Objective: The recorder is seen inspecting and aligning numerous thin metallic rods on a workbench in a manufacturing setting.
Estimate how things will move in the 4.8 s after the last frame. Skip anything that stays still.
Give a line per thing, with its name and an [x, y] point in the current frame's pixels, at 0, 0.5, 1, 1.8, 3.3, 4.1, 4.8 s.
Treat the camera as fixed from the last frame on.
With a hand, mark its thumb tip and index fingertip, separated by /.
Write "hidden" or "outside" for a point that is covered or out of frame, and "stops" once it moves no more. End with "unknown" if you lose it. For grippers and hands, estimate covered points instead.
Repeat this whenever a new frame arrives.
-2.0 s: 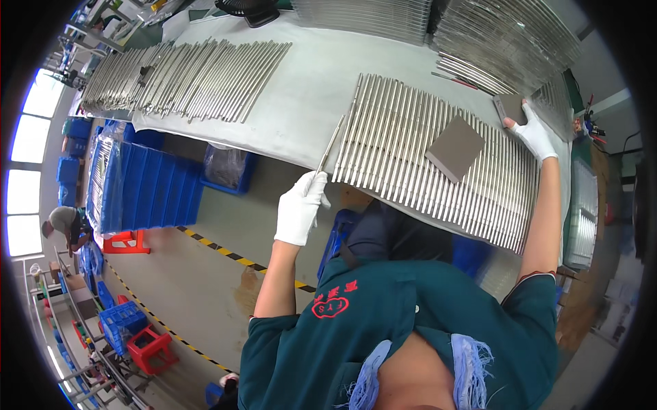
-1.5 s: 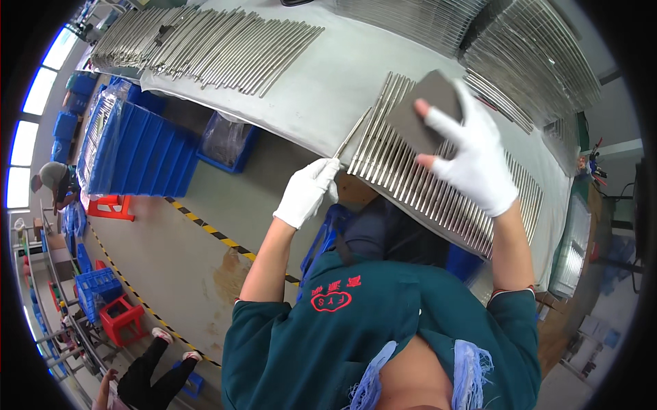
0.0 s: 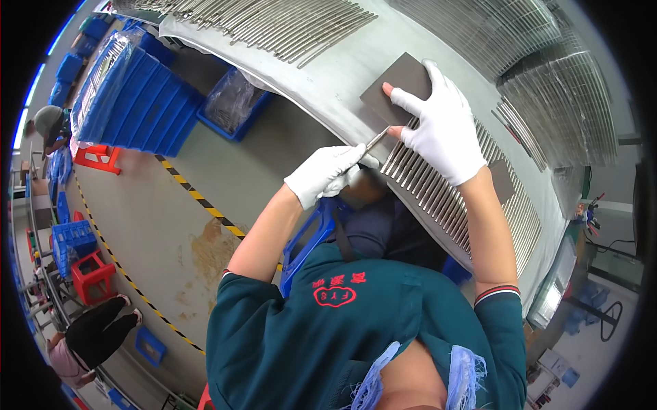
dark gray sanding block: [397, 92] [398, 102] [414, 108] [409, 105] [381, 105] [537, 176] [537, 176]
dark gray sanding block: [500, 181] [500, 181] [500, 181] [500, 181] [500, 181] [500, 181] [496, 206]
single metal rod: [368, 147] [366, 150] [370, 149] [373, 155] [364, 155] [340, 141] [384, 124]
left hand: [362, 145]/[369, 165] [361, 148]/[372, 167] [363, 150]/[371, 166] [367, 158]/[368, 171] [364, 154]/[367, 176] [341, 142]/[342, 160] [376, 119]/[387, 95]
right hand: [400, 133]/[392, 92] [409, 151]/[392, 106] [413, 148]/[406, 106] [411, 149]/[401, 106] [389, 154]/[373, 113] [489, 197]/[508, 151] [455, 236]/[493, 176]

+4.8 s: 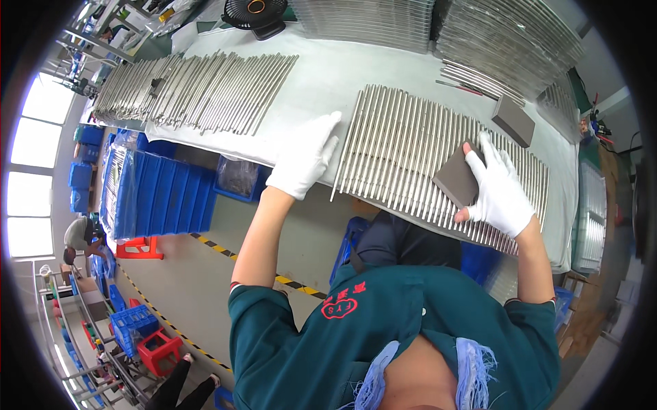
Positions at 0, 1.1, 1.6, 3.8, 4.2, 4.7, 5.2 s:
dark gray sanding block: [459, 176] [577, 143] [414, 91] [584, 142] stops
row of metal rods: [436, 162] [441, 165] [435, 159] [443, 164] [437, 171] [443, 171] [450, 171]
left hand: [335, 145]/[335, 120] [356, 139]/[350, 115] [362, 140]/[364, 119] [379, 99]/[377, 70] [418, 113]/[417, 81] [415, 112]/[414, 72] [417, 117]/[419, 81]
right hand: [452, 219]/[469, 143] [569, 145]/[588, 149] [418, 132]/[412, 83] [578, 146]/[593, 151] [576, 144]/[591, 151] stops

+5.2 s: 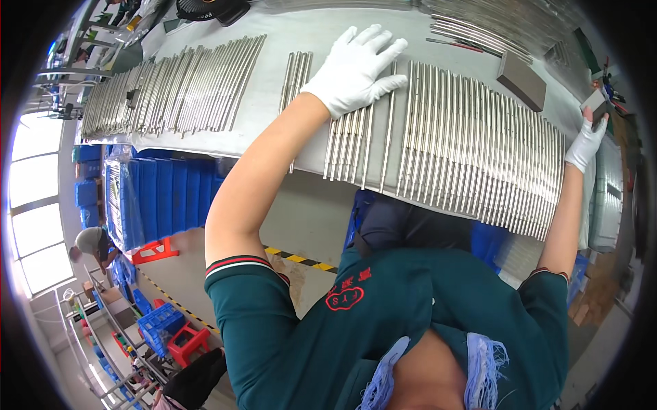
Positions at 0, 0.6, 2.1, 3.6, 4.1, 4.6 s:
row of metal rods: [452, 141] [451, 145] [472, 149] [484, 156] [487, 160] [495, 168]
left hand: [407, 82]/[404, 42] [439, 99]/[441, 55] [462, 125]/[472, 78] [474, 142]/[488, 99] [464, 143]/[477, 98] [536, 168]/[551, 139]

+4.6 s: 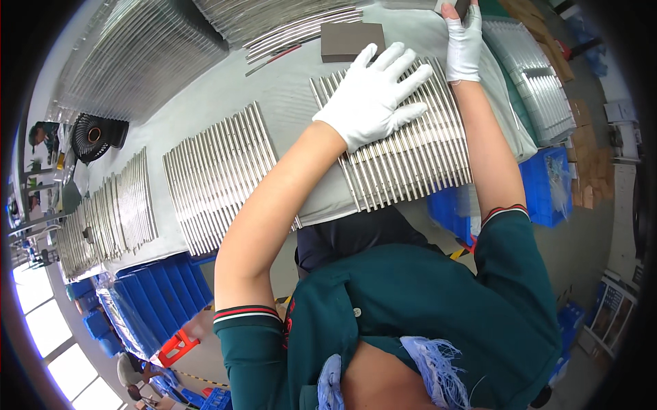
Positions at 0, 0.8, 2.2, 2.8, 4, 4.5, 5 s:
dark gray sanding block: [351, 41] [351, 41] [351, 41] [351, 41] [351, 41] [351, 41] [332, 31]
dark gray sanding block: [455, 7] [449, 4] [480, 25] [480, 25] [434, 26] [444, 30] [444, 30]
row of metal rods: [375, 143] [333, 153] [324, 153] [331, 151] [298, 157] [300, 154] [304, 155]
left hand: [419, 113]/[421, 72] [391, 123]/[389, 77] [388, 122]/[390, 89] [430, 122]/[428, 84] [247, 164]/[213, 137] [216, 180]/[184, 167] [198, 166]/[176, 163]
right hand: [445, 6]/outside [448, 5]/outside [486, 6]/[486, 4] [487, 6]/[487, 6] [417, 25]/outside [378, 35]/outside [347, 55]/[352, 6]

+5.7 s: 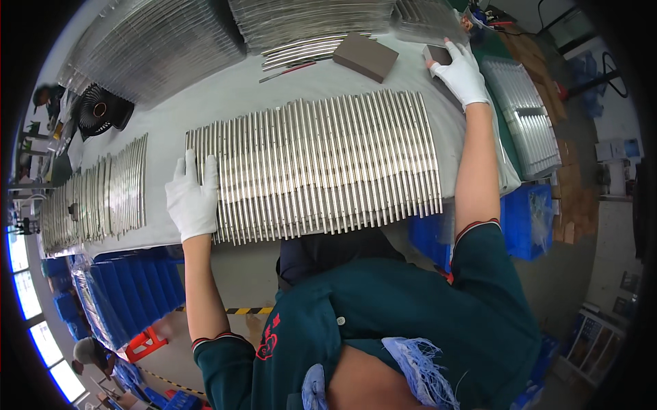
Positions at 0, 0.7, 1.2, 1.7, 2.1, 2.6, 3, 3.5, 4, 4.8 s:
dark gray sanding block: [443, 68] [403, 44] [399, 121] [409, 135] [403, 124] [398, 127] [387, 136] [365, 162] [372, 121] [384, 91]
left hand: [212, 162]/[188, 153] [227, 163]/[194, 157] [275, 183]/[250, 153] [363, 223]/[374, 187] [369, 227]/[377, 190] [378, 230]/[382, 200] [382, 232]/[382, 202] [382, 232]/[384, 201] [381, 231]/[382, 198] [375, 224]/[362, 179]
right hand: [423, 64]/[445, 39] [399, 51]/[420, 20] [397, 135]/[407, 82] [411, 129]/[424, 108] [415, 134]/[419, 102] [418, 139]/[409, 101] [410, 146]/[390, 114] [405, 167]/[380, 140] [406, 131]/[401, 92] [414, 101]/[429, 70]

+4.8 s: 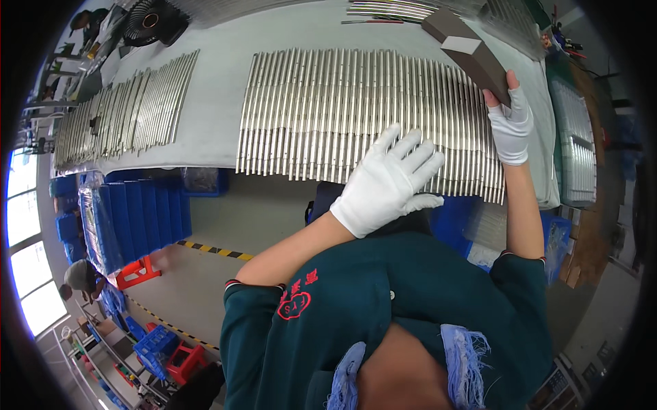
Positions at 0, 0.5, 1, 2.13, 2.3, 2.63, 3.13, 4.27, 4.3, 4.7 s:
dark gray sanding block: [478, 68] [540, 45] [537, 51] stops
row of metal rods: [368, 118] [371, 115] [368, 114] [377, 121] [377, 121] [375, 125] [384, 127] [389, 121] [391, 122] [401, 126]
left hand: [428, 194]/[428, 145] [266, 157]/[239, 123] [319, 200]/[279, 120] [278, 56]/[269, 31] [290, 55]/[279, 28] [315, 57]/[305, 26] [350, 63]/[343, 24] [321, 62]/[317, 27] [321, 60]/[316, 25] [406, 75]/[408, 36]
right hand: [488, 90]/[511, 67] [537, 57]/[561, 59] [532, 62]/[555, 63] [533, 62]/[556, 61] [533, 61]/[556, 61] [534, 62]/[555, 61] [532, 61]/[555, 61] [536, 61]/[560, 68] [536, 61]/[559, 68] [532, 61]/[554, 64]

